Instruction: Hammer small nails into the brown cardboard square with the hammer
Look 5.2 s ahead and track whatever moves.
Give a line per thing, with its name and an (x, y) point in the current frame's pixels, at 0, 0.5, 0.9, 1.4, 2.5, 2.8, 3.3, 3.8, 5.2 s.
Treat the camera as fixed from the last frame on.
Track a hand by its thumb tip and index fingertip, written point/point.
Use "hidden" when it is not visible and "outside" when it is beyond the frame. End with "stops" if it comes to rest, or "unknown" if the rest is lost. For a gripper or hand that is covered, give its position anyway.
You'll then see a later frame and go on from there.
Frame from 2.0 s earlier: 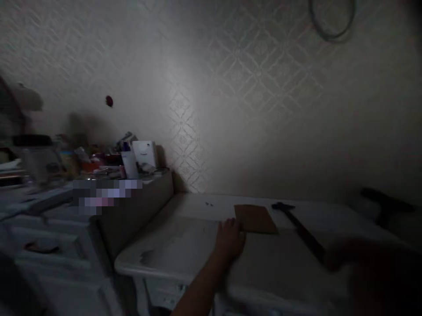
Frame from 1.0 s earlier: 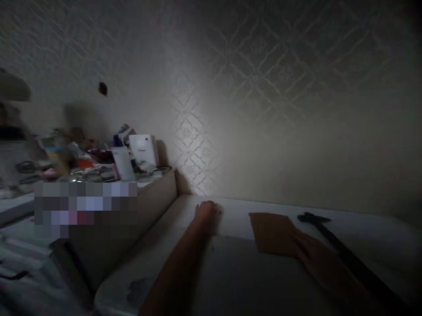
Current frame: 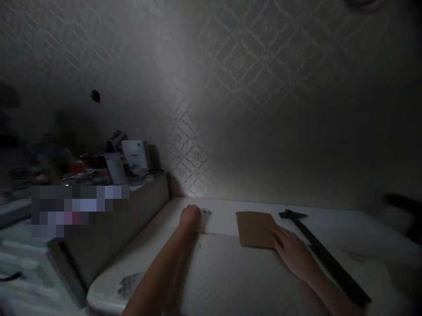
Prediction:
hammer with dark handle: (316, 247) (316, 247) (316, 247) (316, 247) (316, 247) (316, 247) (316, 247) (313, 244) (273, 238)
small metal nail: (200, 211) (209, 212) (244, 215) (244, 220) (248, 222) hidden hidden hidden hidden
left hand: (197, 213)/(198, 216) (206, 214)/(207, 216) (246, 215)/(243, 218) (248, 222)/(243, 225) (250, 222)/(248, 224) (247, 234)/(242, 221) (250, 247)/(245, 229) (251, 247)/(249, 234) (250, 245)/(244, 230)
right hand: (273, 237)/(269, 229) (271, 235)/(267, 228) (270, 234)/(266, 228) (270, 234)/(266, 227) (270, 234)/(266, 228) (270, 233)/(266, 227) (303, 242)/(299, 226) (308, 245)/(307, 247) (287, 264)/(274, 240)

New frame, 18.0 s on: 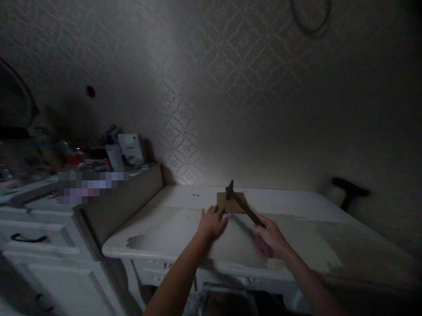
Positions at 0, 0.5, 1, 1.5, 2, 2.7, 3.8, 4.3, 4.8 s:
hammer with dark handle: hidden (259, 204) (276, 212) (275, 216) stops
left hand: (227, 217)/(224, 208) (227, 217)/(225, 208) (229, 218)/(225, 208) (229, 218)/(225, 208) (228, 218)/(225, 208) (228, 218)/(225, 210) (205, 202)/(203, 199) (204, 204)/(205, 204) (201, 203)/(205, 203)

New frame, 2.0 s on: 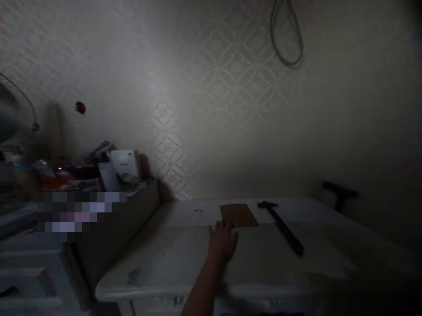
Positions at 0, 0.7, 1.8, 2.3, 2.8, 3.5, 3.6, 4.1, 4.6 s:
small metal nail: hidden hidden hidden hidden (199, 211) (228, 209) (230, 210) (231, 212) (232, 213)
left hand: (237, 233)/(231, 222) (236, 233)/(231, 224) (208, 217)/(205, 214) (208, 220)/(209, 219) (206, 219)/(208, 218) (229, 208)/(228, 210) (231, 209)/(230, 212) (230, 212)/(229, 214) (231, 214)/(230, 216)

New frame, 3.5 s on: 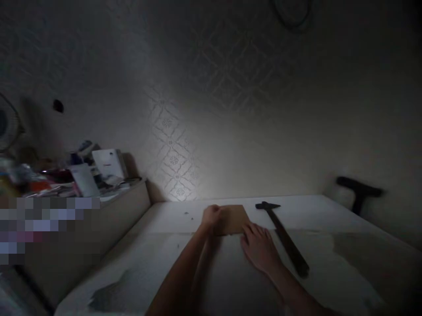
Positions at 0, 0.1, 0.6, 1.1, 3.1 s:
hammer with dark handle: (283, 233) (283, 233) (283, 233) (283, 233) (266, 215)
left hand: (222, 210)/(222, 212) (225, 212)/(224, 214) (224, 215)/(224, 217) (225, 217)/(225, 218) (227, 238)/(228, 231)
right hand: (244, 236)/(242, 226) (244, 236)/(242, 226) (244, 236)/(242, 226) (244, 236)/(242, 226) (265, 229)/(262, 217)

